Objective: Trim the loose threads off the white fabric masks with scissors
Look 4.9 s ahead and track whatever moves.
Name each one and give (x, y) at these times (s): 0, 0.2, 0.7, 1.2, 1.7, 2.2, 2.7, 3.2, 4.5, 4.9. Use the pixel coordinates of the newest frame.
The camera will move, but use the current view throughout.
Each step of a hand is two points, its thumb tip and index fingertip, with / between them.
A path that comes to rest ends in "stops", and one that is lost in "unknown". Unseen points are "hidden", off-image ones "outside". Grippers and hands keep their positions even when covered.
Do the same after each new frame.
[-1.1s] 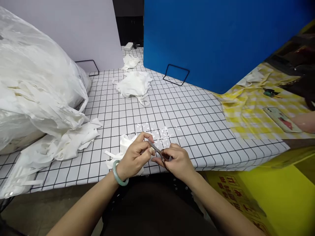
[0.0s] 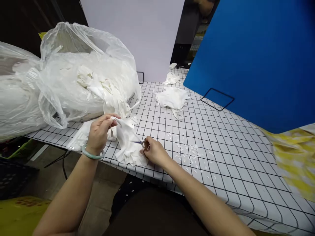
metal scissors: (143, 143) (168, 130) (188, 115) (203, 66) (161, 126) (160, 141) (171, 147) (165, 128) (178, 157) (182, 158)
white fabric mask: (127, 143) (121, 133) (143, 133) (176, 91) (173, 97) stops
white fabric mask: (122, 127) (122, 127) (122, 127) (122, 127) (146, 137) (148, 140) (148, 135) (145, 133) (151, 137) (153, 137)
left hand: (107, 119)/(111, 125) (96, 120)/(101, 116) (116, 119)/(116, 114) (167, 104)/(170, 101) (151, 147)/(154, 150) (149, 145)/(150, 145) (161, 147)/(159, 151) (164, 143)/(168, 151) (171, 148)/(176, 158) (177, 150)/(180, 160)
right hand: (145, 150)/(149, 145) (151, 142)/(155, 138) (172, 125)/(179, 120) (188, 80)/(194, 76) (151, 128)/(156, 127) (158, 147)/(161, 144) (163, 151)/(168, 146) (157, 139)/(160, 135) (169, 165)/(185, 168) (174, 165)/(190, 173)

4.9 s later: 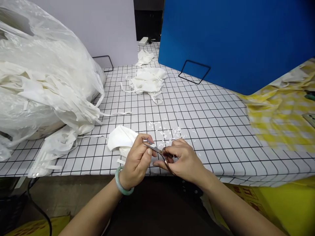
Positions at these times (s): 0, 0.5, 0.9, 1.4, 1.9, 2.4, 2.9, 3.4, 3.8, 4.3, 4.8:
metal scissors: (161, 152) (189, 149) (131, 147) (137, 116) (130, 124) (129, 117) (119, 124) (146, 148) (146, 150) (147, 150) (168, 152)
white fabric mask: (122, 140) (129, 141) (125, 143) (129, 146) (129, 152) (132, 154) (127, 159) (134, 158) (138, 155) (139, 154) (131, 149)
left hand: (151, 149)/(157, 157) (165, 157)/(160, 159) (114, 147)/(113, 144) (119, 144)/(120, 145) (112, 147)/(118, 150) (118, 156)/(122, 162) (107, 141)/(117, 150) (124, 145)/(132, 150) (130, 149)/(136, 152) (133, 150)/(140, 154) (160, 148)/(164, 153)
right hand: (152, 164)/(172, 164) (172, 154)/(178, 150) (131, 152)/(135, 147) (125, 127)/(133, 121) (121, 139)/(121, 132) (120, 138)/(127, 134) (111, 142)/(120, 140) (136, 162)/(150, 156) (136, 163)/(155, 159) (136, 164)/(156, 162) (158, 156)/(177, 164)

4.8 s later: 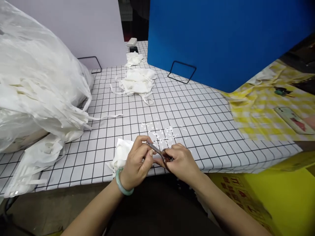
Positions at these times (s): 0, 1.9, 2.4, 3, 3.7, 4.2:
metal scissors: (161, 153) (63, 121) (134, 151) (143, 143) (140, 122) (130, 136)
white fabric mask: (123, 154) (137, 83) stops
white fabric mask: hidden (17, 113) (44, 116) (60, 126) (100, 139) (100, 136)
left hand: (152, 151)/(157, 156) (120, 151)/(121, 148) (99, 142)/(108, 147) (120, 151)/(128, 156) (108, 156)/(113, 158) (114, 154)/(123, 157)
right hand: (152, 159)/(170, 164) (71, 124)/(69, 120) (121, 157)/(127, 155) (127, 155)/(131, 151) (135, 132)/(141, 122) (127, 146)/(126, 137)

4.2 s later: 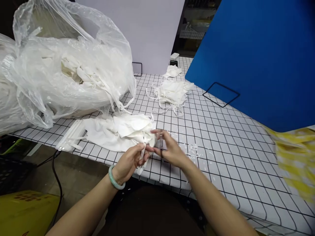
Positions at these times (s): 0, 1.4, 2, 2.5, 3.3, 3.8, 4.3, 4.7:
metal scissors: (160, 136) (159, 138) (173, 158) (173, 160) (185, 165) (199, 166) (186, 167) (187, 168)
white fabric mask: (136, 127) (126, 126) (139, 129) (141, 129) (146, 130) (148, 130) (149, 132) (151, 132)
left hand: (146, 146)/(151, 152) (155, 137)/(159, 145) (164, 148)/(164, 160) (169, 152)/(167, 165) (185, 157)/(183, 168) (189, 157)/(184, 168) (188, 161)/(183, 174) (186, 165)/(186, 176)
right hand: (155, 144)/(156, 135) (143, 146)/(148, 143) (162, 168)/(175, 167) (164, 171)/(181, 173) (175, 170)/(189, 178) (185, 169)/(189, 172) (176, 177)/(190, 179) (176, 176)/(193, 183)

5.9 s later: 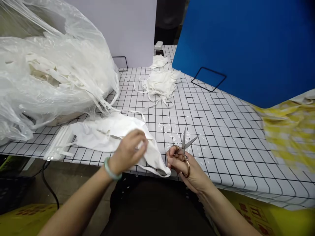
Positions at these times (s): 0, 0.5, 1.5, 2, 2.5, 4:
metal scissors: (183, 149) (168, 135) (163, 118) (150, 123) (161, 151) (189, 157)
white fabric mask: (145, 146) (147, 147) (148, 144) (147, 159) (156, 165) (167, 153)
left hand: (150, 142)/(152, 142) (146, 118)/(149, 120) (140, 149)/(141, 151) (144, 143)/(149, 153) (148, 144)/(155, 154) (183, 150)/(184, 161)
right hand: (166, 158)/(170, 155) (151, 141)/(158, 139) (148, 133)/(148, 131) (137, 140)/(141, 140) (150, 164)/(163, 161) (178, 159)/(190, 170)

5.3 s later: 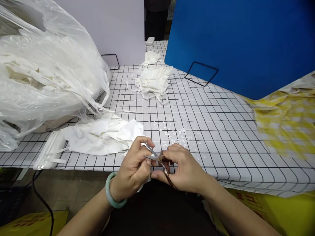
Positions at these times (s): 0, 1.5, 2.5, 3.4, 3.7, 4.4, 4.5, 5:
metal scissors: (160, 159) outside (161, 163) (145, 128) (146, 117) (141, 134) (151, 140) (160, 153)
white fabric mask: (143, 164) (152, 77) stops
white fabric mask: hidden hidden (81, 102) (106, 135) (112, 135) (110, 138) (114, 137) (117, 133)
left hand: (151, 158)/(156, 167) (92, 28)/(105, 24) (104, 116)/(105, 114) (129, 153)/(140, 150) (122, 143)/(127, 143) (119, 136)/(131, 143) (126, 139)/(137, 147) (148, 146)/(151, 160)
right hand: (148, 174)/(166, 171) (165, 21)/(179, 10) (154, 171)/(158, 166) (128, 144)/(127, 137) (131, 140)/(133, 135) (128, 147)/(136, 145) (138, 156)/(148, 152) (152, 168)/(168, 165)

